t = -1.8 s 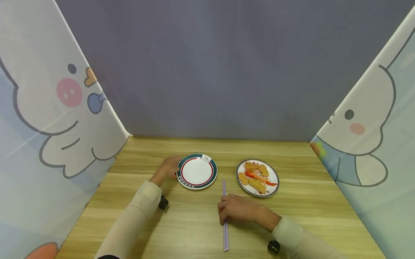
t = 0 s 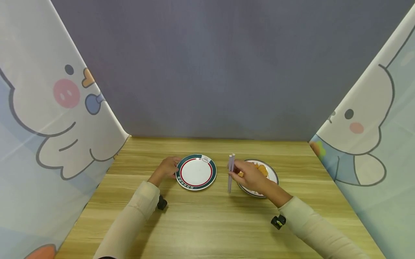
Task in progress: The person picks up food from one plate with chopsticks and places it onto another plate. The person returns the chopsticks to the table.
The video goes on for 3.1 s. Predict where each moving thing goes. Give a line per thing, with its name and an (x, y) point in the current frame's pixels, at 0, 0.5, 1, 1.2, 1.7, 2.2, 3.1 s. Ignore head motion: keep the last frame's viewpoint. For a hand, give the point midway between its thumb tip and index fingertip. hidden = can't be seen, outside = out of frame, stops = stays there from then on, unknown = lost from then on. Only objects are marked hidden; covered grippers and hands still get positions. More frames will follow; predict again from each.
pair of purple chopsticks: (231, 173) (232, 173) (231, 172) (233, 173) (236, 178) (236, 174) (248, 165)
right hand: (230, 176) (231, 175) (232, 176) (230, 175) (233, 180) (233, 179) (244, 164)

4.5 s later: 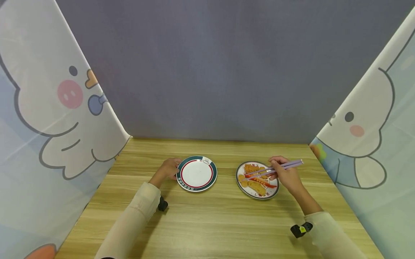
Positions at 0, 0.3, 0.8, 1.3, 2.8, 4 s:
pair of purple chopsticks: (274, 170) (273, 171) (273, 173) (274, 174) (272, 171) (256, 169)
small round fried nugget: (243, 181) (243, 181) (243, 181) (243, 179) (240, 173) (225, 170)
right hand: (273, 163) (272, 165) (273, 167) (275, 166) (276, 164) (259, 161)

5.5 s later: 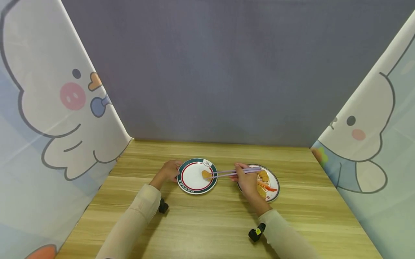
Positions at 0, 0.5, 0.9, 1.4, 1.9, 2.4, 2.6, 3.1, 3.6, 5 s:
pair of purple chopsticks: (235, 173) (235, 172) (240, 172) (248, 171) (256, 173) (267, 175) (271, 176) (282, 178) (287, 182) (290, 186)
right hand: (236, 166) (236, 166) (240, 165) (250, 164) (259, 165) (270, 168) (275, 169) (284, 172) (291, 174) (297, 181)

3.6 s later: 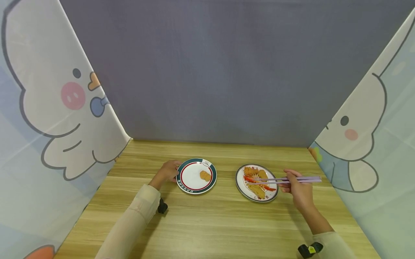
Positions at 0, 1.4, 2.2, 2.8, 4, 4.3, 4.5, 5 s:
pair of purple chopsticks: (286, 181) (289, 186) (289, 186) (294, 185) (287, 188) (289, 187) (288, 186) (279, 183)
oblong fried chicken wing: (257, 191) (257, 191) (256, 190) (254, 187) (251, 188) (252, 185) (252, 184) (244, 181)
right hand: (289, 174) (295, 180) (298, 181) (299, 180) (293, 183) (295, 182) (295, 181) (286, 180)

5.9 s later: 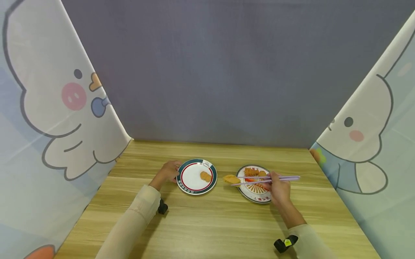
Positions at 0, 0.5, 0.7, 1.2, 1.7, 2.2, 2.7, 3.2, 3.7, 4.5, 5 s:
pair of purple chopsticks: (266, 180) (255, 178) (251, 177) (241, 176) (235, 176) (229, 177) (228, 178) (227, 178) (229, 176) (240, 174) (250, 174)
oblong fried chicken wing: (232, 180) (222, 178) (219, 177) (211, 177) (204, 178) (199, 180) stops
right hand: (272, 175) (262, 173) (257, 172) (247, 172) (240, 172) (233, 172) (232, 174) (229, 174) (232, 172) (242, 170) (254, 170)

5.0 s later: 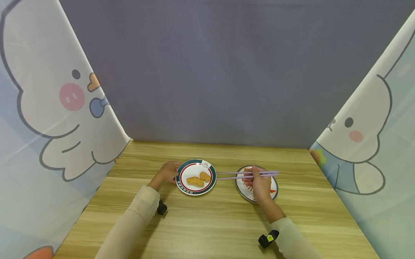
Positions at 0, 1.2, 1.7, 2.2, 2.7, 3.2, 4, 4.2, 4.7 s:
pair of purple chopsticks: (248, 175) (268, 178) (279, 180) (289, 183) stops
red and white crab leg: (249, 181) (249, 181) (249, 181) (249, 181) (249, 181) (260, 187) (259, 187) (259, 185) (255, 180)
right hand: (253, 170) (274, 173) (285, 177) (295, 178) stops

